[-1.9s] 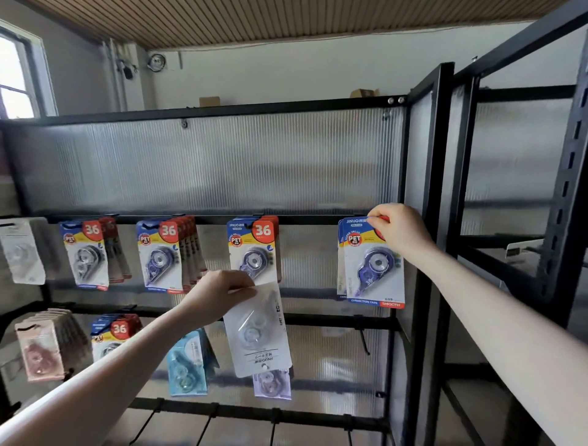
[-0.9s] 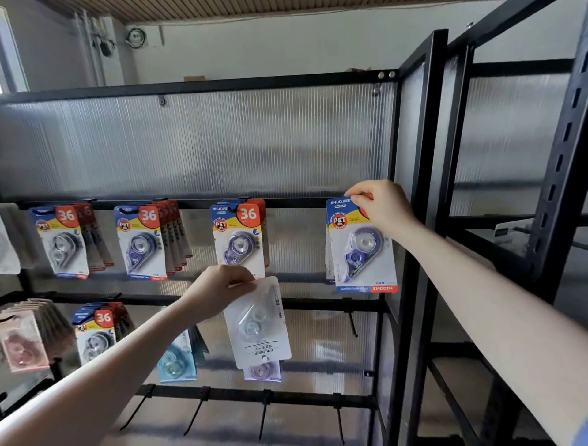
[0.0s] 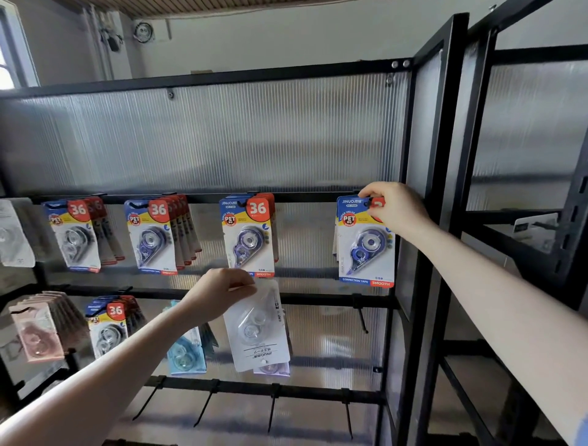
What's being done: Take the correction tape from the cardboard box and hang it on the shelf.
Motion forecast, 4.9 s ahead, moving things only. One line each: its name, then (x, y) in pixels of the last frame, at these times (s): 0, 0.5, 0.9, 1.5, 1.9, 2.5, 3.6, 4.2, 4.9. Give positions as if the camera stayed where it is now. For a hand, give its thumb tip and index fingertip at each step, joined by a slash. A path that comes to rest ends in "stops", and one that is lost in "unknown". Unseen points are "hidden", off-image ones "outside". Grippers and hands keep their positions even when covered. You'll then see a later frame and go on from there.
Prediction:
white correction tape pack: (256, 326) (245, 317) (229, 312) (114, 319) (1, 328) (9, 287) (4, 225) (26, 234) (28, 235)
left hand: (254, 287)/(255, 289) (240, 280)/(238, 283) (220, 272)/(217, 277) (69, 282)/(73, 282) outside outside outside outside outside
right hand: (369, 209)/(357, 200) (370, 218)/(360, 192) (344, 227)/(326, 205) (159, 321)/(154, 295) outside/(6, 359) outside outside outside (4, 209)/(4, 194)

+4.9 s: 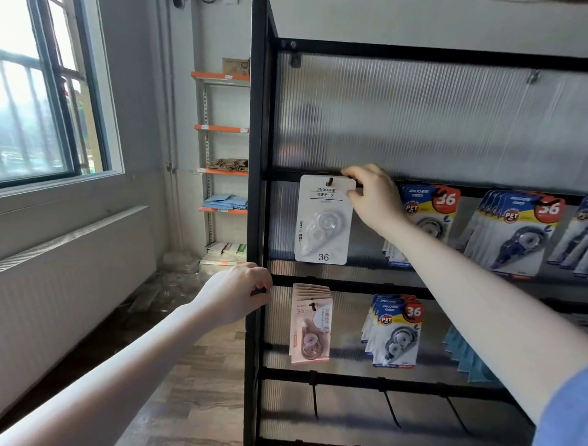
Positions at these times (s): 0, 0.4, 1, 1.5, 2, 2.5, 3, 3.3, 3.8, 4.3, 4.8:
left hand: (274, 291)/(272, 283) (311, 308)/(308, 291) (436, 432)/(420, 410) outside outside outside outside outside outside outside outside
right hand: (354, 190)/(344, 171) (394, 274)/(385, 256) (530, 441)/(513, 427) outside outside outside outside outside outside outside outside

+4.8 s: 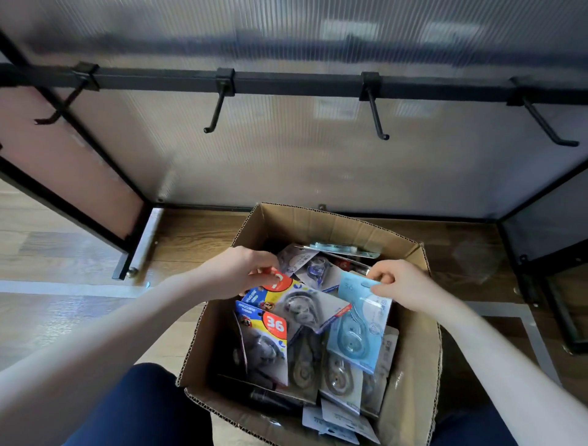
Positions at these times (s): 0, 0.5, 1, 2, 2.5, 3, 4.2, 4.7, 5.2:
teal correction tape pack: (359, 321) (361, 304) (377, 263) hidden hidden hidden hidden hidden hidden
grey correction tape pack with red 36 label: (299, 303) (302, 302) (277, 252) hidden hidden hidden hidden hidden hidden
left hand: (278, 277)/(273, 275) (270, 279)/(278, 272) (267, 247)/(277, 248) unknown
right hand: (373, 291)/(367, 287) (373, 273)/(363, 271) (389, 227)/(387, 233) unknown

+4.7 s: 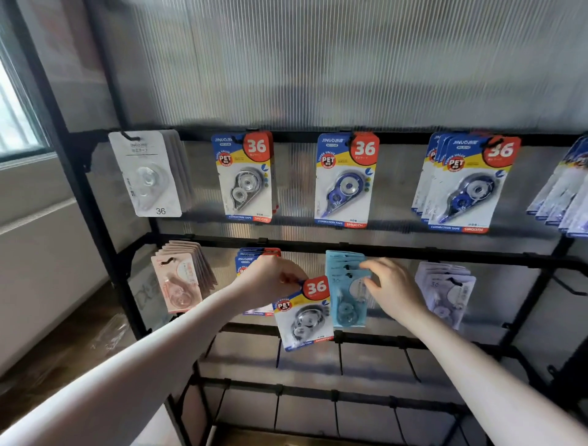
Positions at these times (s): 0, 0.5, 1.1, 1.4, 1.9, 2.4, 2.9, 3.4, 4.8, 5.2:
grey correction tape pack with red 36 label: (304, 315) (272, 327) (216, 347) (238, 334) (262, 291) (256, 286) (254, 298) (258, 295) (257, 287) (257, 287)
left hand: (299, 285)/(307, 282) (267, 295)/(277, 289) (214, 324)/(227, 305) (233, 310)/(243, 304) (255, 272)/(260, 264) (248, 267)/(253, 259) (250, 272)/(257, 264) (246, 266)/(255, 260) (248, 321)/(248, 295) (279, 417)/(277, 385)
right hand: (368, 275)/(361, 261) (350, 283)/(343, 272) (314, 297)/(311, 291) (328, 298)/(324, 292) (359, 293)/(352, 287) (336, 286)/(330, 278) (330, 293)/(326, 286) (334, 293)/(329, 284) (336, 333)/(332, 324) (367, 418)/(366, 398)

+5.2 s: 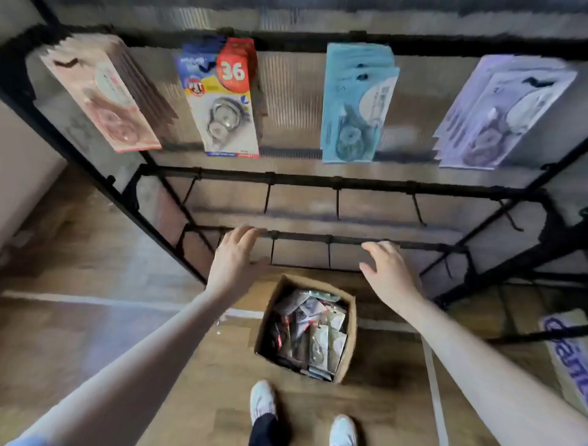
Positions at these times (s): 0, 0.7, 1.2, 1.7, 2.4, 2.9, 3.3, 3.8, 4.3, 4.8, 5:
purple correction tape pack: (291, 303) (291, 303) (291, 303) (295, 302) (301, 318) (300, 321) (291, 332) (290, 333) (287, 335) (286, 335) (286, 330)
blue correction tape pack: (312, 308) (312, 308) (312, 308) (312, 308) (329, 318) (327, 315) (323, 315) (318, 322) (314, 328) (313, 339) (310, 333)
left hand: (264, 260)/(262, 230) (289, 338)/(286, 327) (286, 321)/(284, 315) (282, 315)/(285, 302) (294, 332)/(286, 330) (310, 305)/(306, 296) (295, 314)/(294, 313) (290, 318)/(288, 318) stops
right hand: (361, 260)/(362, 242) (339, 332)/(340, 327) (334, 324)/(338, 321) (318, 307)/(321, 315) (338, 329)/(343, 324) (340, 322)/(343, 323) (326, 307)/(348, 307) (325, 324)/(332, 324) (311, 311)/(323, 320) (313, 327)/(307, 322) (311, 324)/(312, 324)

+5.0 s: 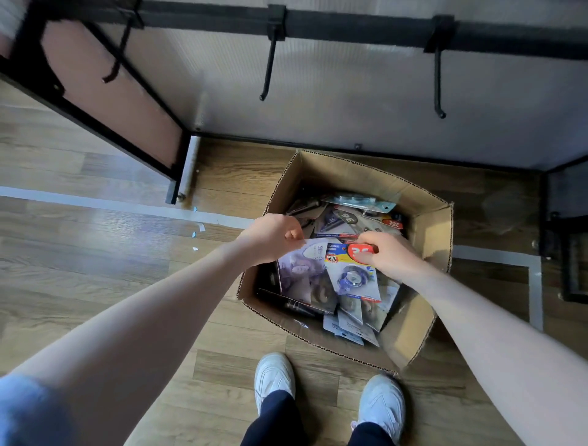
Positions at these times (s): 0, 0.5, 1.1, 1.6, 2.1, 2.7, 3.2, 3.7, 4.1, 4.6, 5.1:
purple correction tape pack: (301, 265) (322, 205) hidden hidden hidden hidden hidden hidden hidden hidden hidden
blue correction tape pack: (352, 272) (443, 225) hidden hidden hidden hidden hidden hidden hidden hidden hidden
left hand: (303, 239)/(300, 241) (312, 166)/(306, 172) unknown
right hand: (352, 252)/(355, 253) (460, 171)/(439, 167) unknown

